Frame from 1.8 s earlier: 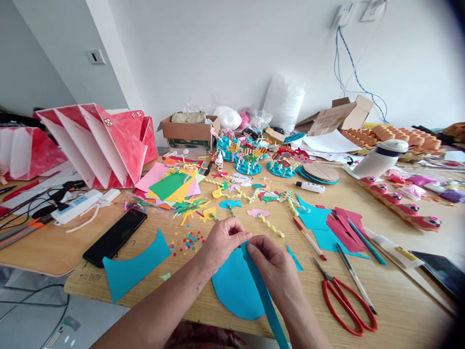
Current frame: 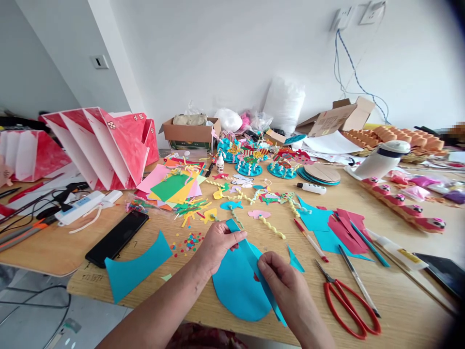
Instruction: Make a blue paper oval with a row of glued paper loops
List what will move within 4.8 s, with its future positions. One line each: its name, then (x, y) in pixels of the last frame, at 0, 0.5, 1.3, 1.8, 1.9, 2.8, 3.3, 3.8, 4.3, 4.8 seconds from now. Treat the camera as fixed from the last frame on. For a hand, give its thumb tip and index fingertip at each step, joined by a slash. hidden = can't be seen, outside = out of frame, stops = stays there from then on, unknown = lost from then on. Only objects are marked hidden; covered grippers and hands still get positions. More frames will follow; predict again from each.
long blue paper strip: (256, 269) (257, 279) (256, 284) (257, 282) (257, 282) (262, 286) (243, 251) (234, 236) (256, 246) (245, 283)
left hand: (249, 233)/(239, 242) (251, 235)/(240, 244) (247, 235)/(237, 246) (246, 231)/(236, 244) (246, 230)/(236, 244) (250, 232)/(241, 243) (230, 212)/(222, 219) (214, 201)/(206, 207) (226, 218)/(222, 214) (277, 273)/(274, 287)
right hand: (257, 260)/(259, 274) (248, 251)/(251, 267) (246, 250)/(244, 260) (247, 252)/(249, 265) (248, 252)/(251, 267) (252, 257)/(257, 277) (266, 278)/(269, 295) (293, 286)/(292, 298) (302, 269)/(297, 276) (286, 270)/(280, 269)

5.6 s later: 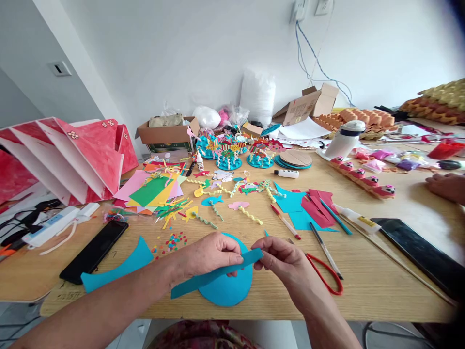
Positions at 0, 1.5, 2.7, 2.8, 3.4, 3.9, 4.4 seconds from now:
long blue paper strip: (218, 272) (225, 258) (212, 271) (223, 262) (231, 268) (228, 275) (238, 262)
left hand: (245, 260)/(236, 269) (215, 257)/(205, 259) (227, 272)/(227, 273) (232, 268)/(222, 271) (224, 230)/(220, 235) (211, 234)/(223, 236) (210, 231)/(217, 231)
right hand: (256, 250)/(253, 251) (263, 253)/(272, 270) (272, 254)/(257, 245) (268, 243)/(261, 229) (230, 279)/(244, 297) (228, 287)/(240, 305) (233, 270)/(238, 284)

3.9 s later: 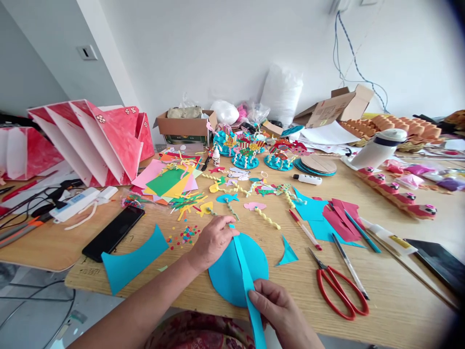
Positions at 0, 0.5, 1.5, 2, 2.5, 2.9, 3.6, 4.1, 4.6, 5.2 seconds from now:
long blue paper strip: (246, 276) (260, 266) (249, 242) (243, 237) (242, 241) (250, 250) (245, 237) (248, 236) (246, 229) (246, 222)
left hand: (229, 233)/(241, 236) (232, 229)/(237, 230) (247, 219)/(239, 228) (242, 218)/(236, 227) (236, 210)/(228, 219) (244, 218)/(237, 228) (237, 203)/(233, 214) (252, 235)/(248, 236) (255, 236)/(250, 241) (256, 228)/(250, 231)
right hand: (248, 290)/(257, 308) (257, 273)/(258, 287) (274, 287)/(268, 305) (263, 277)/(262, 296) (263, 283)/(260, 296) (253, 257)/(262, 276) (259, 261)/(260, 272) (262, 256)/(250, 268) (266, 255)/(264, 268) (342, 292)/(334, 293)

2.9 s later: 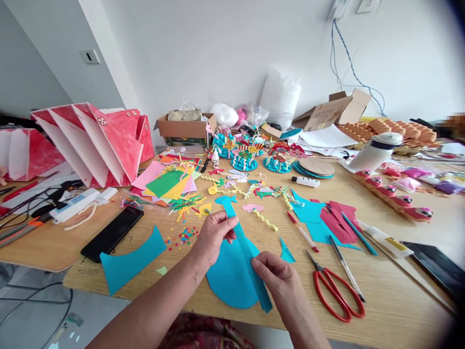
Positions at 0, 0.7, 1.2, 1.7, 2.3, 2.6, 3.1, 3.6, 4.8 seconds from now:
long blue paper strip: (246, 250) (241, 237) (244, 236) (242, 230) (242, 223) (234, 217) (235, 220) (233, 227) (228, 213)
red-handled scissors: (331, 286) (331, 286) (331, 286) (331, 286) (327, 284) (346, 285) (306, 278) (295, 266) (271, 286)
left hand: (240, 219)/(233, 228) (233, 204)/(230, 215) (247, 236)/(244, 237) (250, 236)/(246, 241) (252, 229)/(246, 232) (243, 220)/(234, 222) (250, 229)/(245, 224) (246, 241)/(247, 226) (244, 221)/(238, 221)
right hand: (249, 258)/(258, 277) (255, 261)/(256, 272) (258, 257)/(245, 268) (261, 255)/(260, 269) (337, 294)/(330, 294) (348, 301)/(345, 290) (297, 260)/(281, 269) (278, 255)/(272, 262) (270, 272)/(249, 294)

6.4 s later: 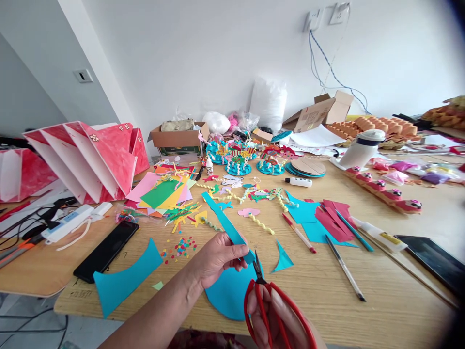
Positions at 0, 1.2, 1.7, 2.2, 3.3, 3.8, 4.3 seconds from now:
long blue paper strip: (228, 228) (232, 225) (232, 227) (233, 231) (233, 231) (237, 234) (242, 241)
left hand: (251, 248)/(245, 252) (253, 263)/(244, 267) (253, 264)/(242, 268) (255, 271)/(245, 273) (256, 274)/(248, 274) (248, 260)/(243, 264) (255, 269)/(247, 273)

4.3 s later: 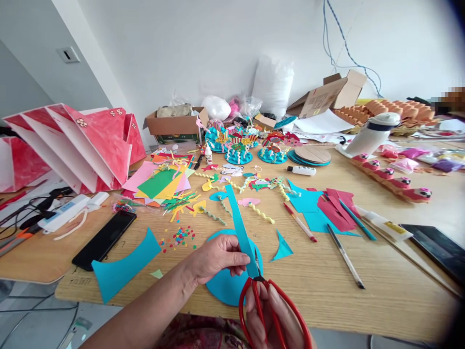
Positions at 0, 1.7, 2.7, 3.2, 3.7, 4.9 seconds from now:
long blue paper strip: (241, 231) (240, 234) (239, 234) (239, 235) (238, 234) (241, 241)
left hand: (255, 259)/(245, 263) (250, 250)/(242, 254) (250, 252)/(246, 257) (250, 255)/(245, 255) (246, 243)/(242, 250) (249, 249)/(250, 257)

